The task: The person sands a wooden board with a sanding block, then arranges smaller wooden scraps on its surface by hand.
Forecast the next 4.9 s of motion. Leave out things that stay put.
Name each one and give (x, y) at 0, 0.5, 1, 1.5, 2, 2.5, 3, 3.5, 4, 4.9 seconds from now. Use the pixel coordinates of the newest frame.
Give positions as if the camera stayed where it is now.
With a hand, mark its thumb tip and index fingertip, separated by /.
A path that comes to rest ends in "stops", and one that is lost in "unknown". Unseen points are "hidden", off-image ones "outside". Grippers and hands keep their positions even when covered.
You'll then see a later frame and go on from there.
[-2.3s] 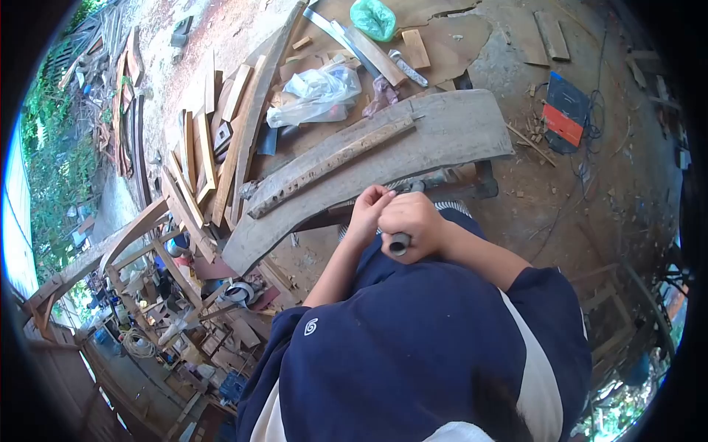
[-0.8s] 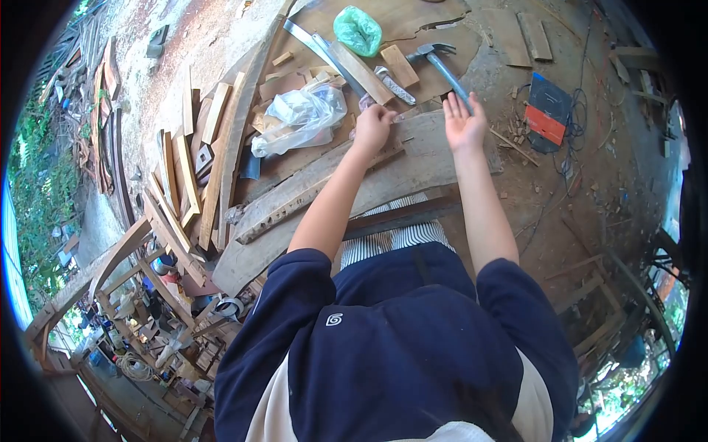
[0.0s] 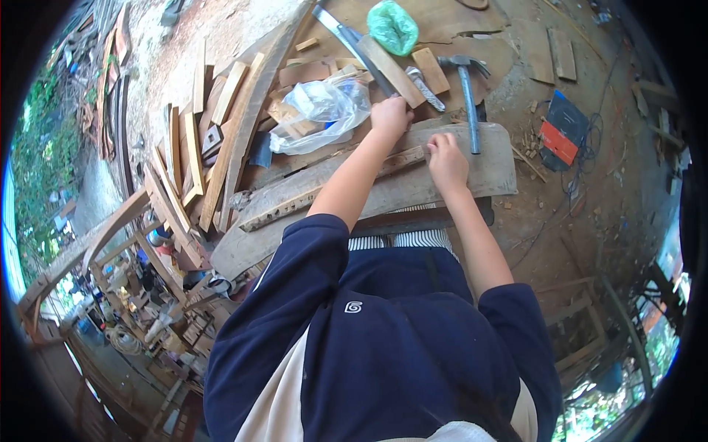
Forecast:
long rough bark-edged wood strip: (321, 193) (321, 193) (321, 193) (321, 193) (309, 197) (272, 178) (217, 145) stops
small wooden sanding block: (285, 115) (285, 115) (285, 115) (285, 115) (285, 115) (285, 115) (285, 115) (285, 115) (286, 111) (366, 213)
left hand: (412, 115)/(403, 113) (402, 124)/(397, 122) (385, 110)/(384, 99) (337, 178)/(328, 160) (309, 196)/(275, 174) (248, 217)/(234, 204) (218, 151)/(201, 148) (281, 159)/(265, 142) (289, 125)/(293, 114) (204, 151)/(187, 155)
right hand: (429, 145)/(429, 145) (429, 121)/(424, 118) (421, 111)/(426, 102) (366, 127)/(356, 134) (369, 150)/(367, 142) (455, 244)/(453, 242) (436, 254)/(435, 255) (431, 256)/(431, 253) (429, 248)/(429, 245) (374, 235)/(374, 206)

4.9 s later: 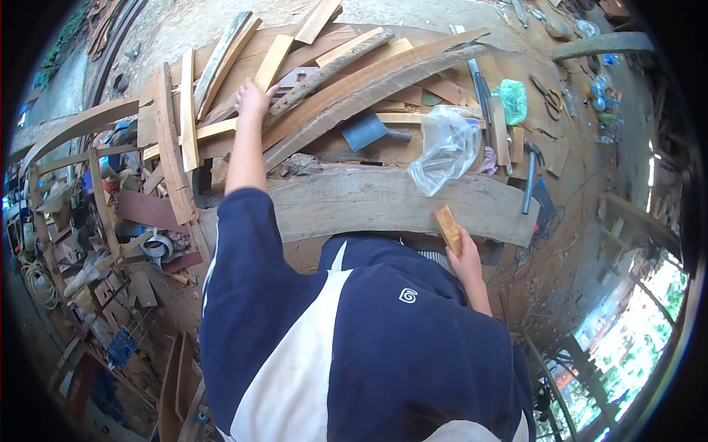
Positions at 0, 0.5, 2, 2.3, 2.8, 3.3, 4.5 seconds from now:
small wooden sanding block: (449, 230) (455, 238) (458, 209) (457, 233) (452, 235) (445, 224) (464, 223)
flat yellow wooden board: (267, 73) (255, 70) (413, 217) (417, 221) (419, 223) (413, 206) (422, 210)
left hand: (276, 87)/(246, 79) (243, 75)/(272, 72) (396, 174)/(391, 167) (441, 173)/(430, 162) (431, 181)/(434, 165) (386, 179)/(393, 172) (385, 185)/(384, 181)
right hand: (448, 250)/(460, 227) (450, 255)/(465, 234) (457, 220)/(471, 207) (451, 243)/(467, 233) (447, 243)/(459, 235) (446, 237)/(457, 221) (466, 237)/(469, 216)

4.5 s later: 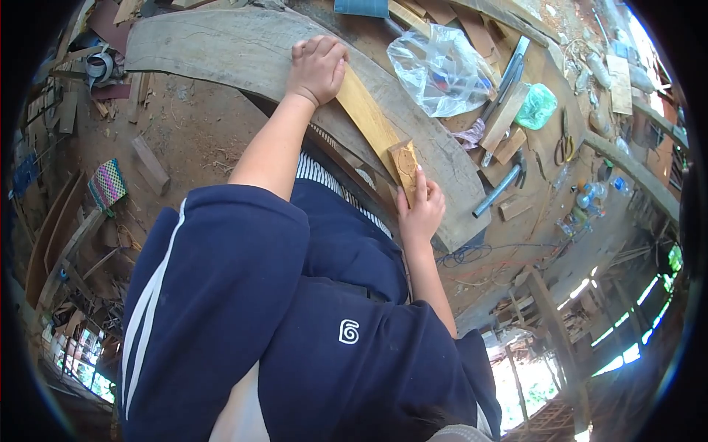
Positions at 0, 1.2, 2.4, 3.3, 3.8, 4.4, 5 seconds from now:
small wooden sanding block: (407, 171) (368, 119) (400, 165) (369, 112) (402, 186) (376, 132) (367, 112)
flat yellow wooden board: (367, 116) (354, 95) (364, 109) (355, 100) (368, 117) (360, 105) (355, 102)
right hand: (398, 190)/(419, 167) (367, 146)/(380, 115) (394, 185)/(412, 159) (369, 141)/(386, 109) (393, 204)/(412, 180) (374, 158)/(388, 127) (366, 143)/(383, 110)

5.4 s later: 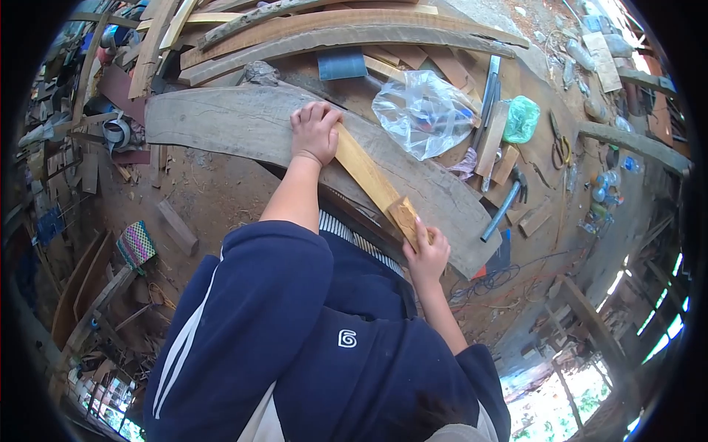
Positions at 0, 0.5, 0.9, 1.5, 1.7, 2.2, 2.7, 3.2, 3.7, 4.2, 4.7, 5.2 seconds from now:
small wooden sanding block: (408, 223) (365, 174) (404, 223) (399, 216) (369, 174) (375, 184) (402, 220) (379, 189) (367, 187) (380, 197) (376, 178) (372, 142)
flat yellow wooden board: (366, 173) (353, 162) (366, 171) (363, 170) (354, 162) (358, 164) (363, 171) (353, 161) (348, 173) (363, 162) (361, 155) (355, 118)
left hand: (334, 131)/(340, 119) (335, 131)/(341, 120) (334, 132)/(340, 120) (335, 131)/(341, 121) (335, 130)/(341, 119) (335, 130)/(342, 119) (335, 129)/(341, 120) (332, 122)/(332, 110) (356, 112)/(356, 108) (348, 112)/(347, 91) (348, 121)/(345, 94) (348, 119)/(344, 92)
right hand: (406, 243)/(416, 217) (368, 201)/(373, 169) (400, 241)/(410, 214) (395, 236)/(403, 206) (375, 202)/(378, 170) (377, 207)/(379, 175) (399, 242)/(408, 214) (377, 215)/(388, 184) (357, 207)/(376, 181) (369, 221)/(390, 192) (365, 198)/(385, 171) (361, 164)/(370, 130)

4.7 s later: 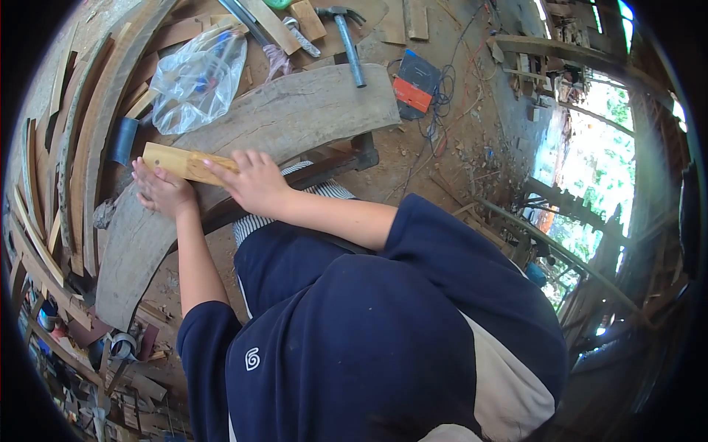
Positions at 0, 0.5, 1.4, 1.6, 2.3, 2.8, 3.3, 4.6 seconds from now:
small wooden sanding block: (214, 169) (181, 156) (222, 172) (172, 155) (180, 150) (235, 165) (227, 170) (159, 151)
flat yellow wooden board: (196, 167) (162, 157) (196, 164) (160, 158) (184, 165) (200, 166) (197, 167) (169, 166)
right hand: (229, 186)/(207, 160) (197, 175)/(169, 154) (242, 189)/(211, 175) (189, 170)/(160, 155) (197, 166)/(168, 150) (252, 182)/(226, 168) (245, 185)/(217, 174) (180, 165)/(151, 153)

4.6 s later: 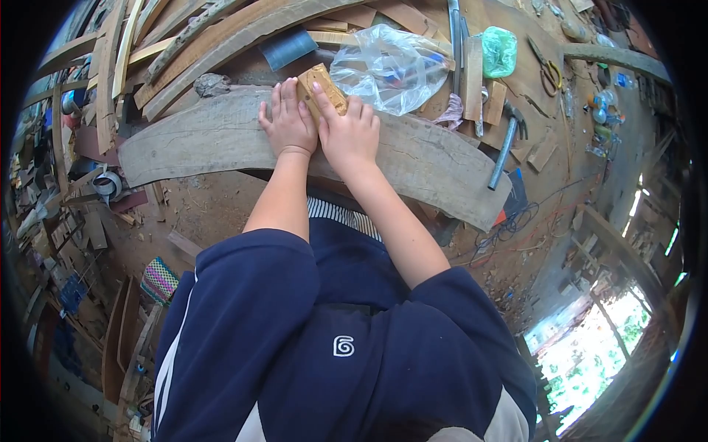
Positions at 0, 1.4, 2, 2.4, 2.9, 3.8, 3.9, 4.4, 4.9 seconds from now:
small wooden sanding block: (323, 93) (340, 134) (362, 159) (342, 121) (334, 115) (337, 126) (350, 148) (334, 119) (363, 179)
flat yellow wooden board: (312, 109) (328, 129) (339, 137) (334, 140) (326, 129) (326, 135) (335, 139) (323, 127) (341, 141)
right hand: (327, 121)/(317, 88) (346, 154)/(331, 127) (362, 182)/(350, 155) (344, 140)/(330, 112) (336, 136)/(320, 107) (338, 142)/(333, 116) (353, 165)/(337, 139) (334, 136)/(318, 104) (362, 201)/(351, 175)

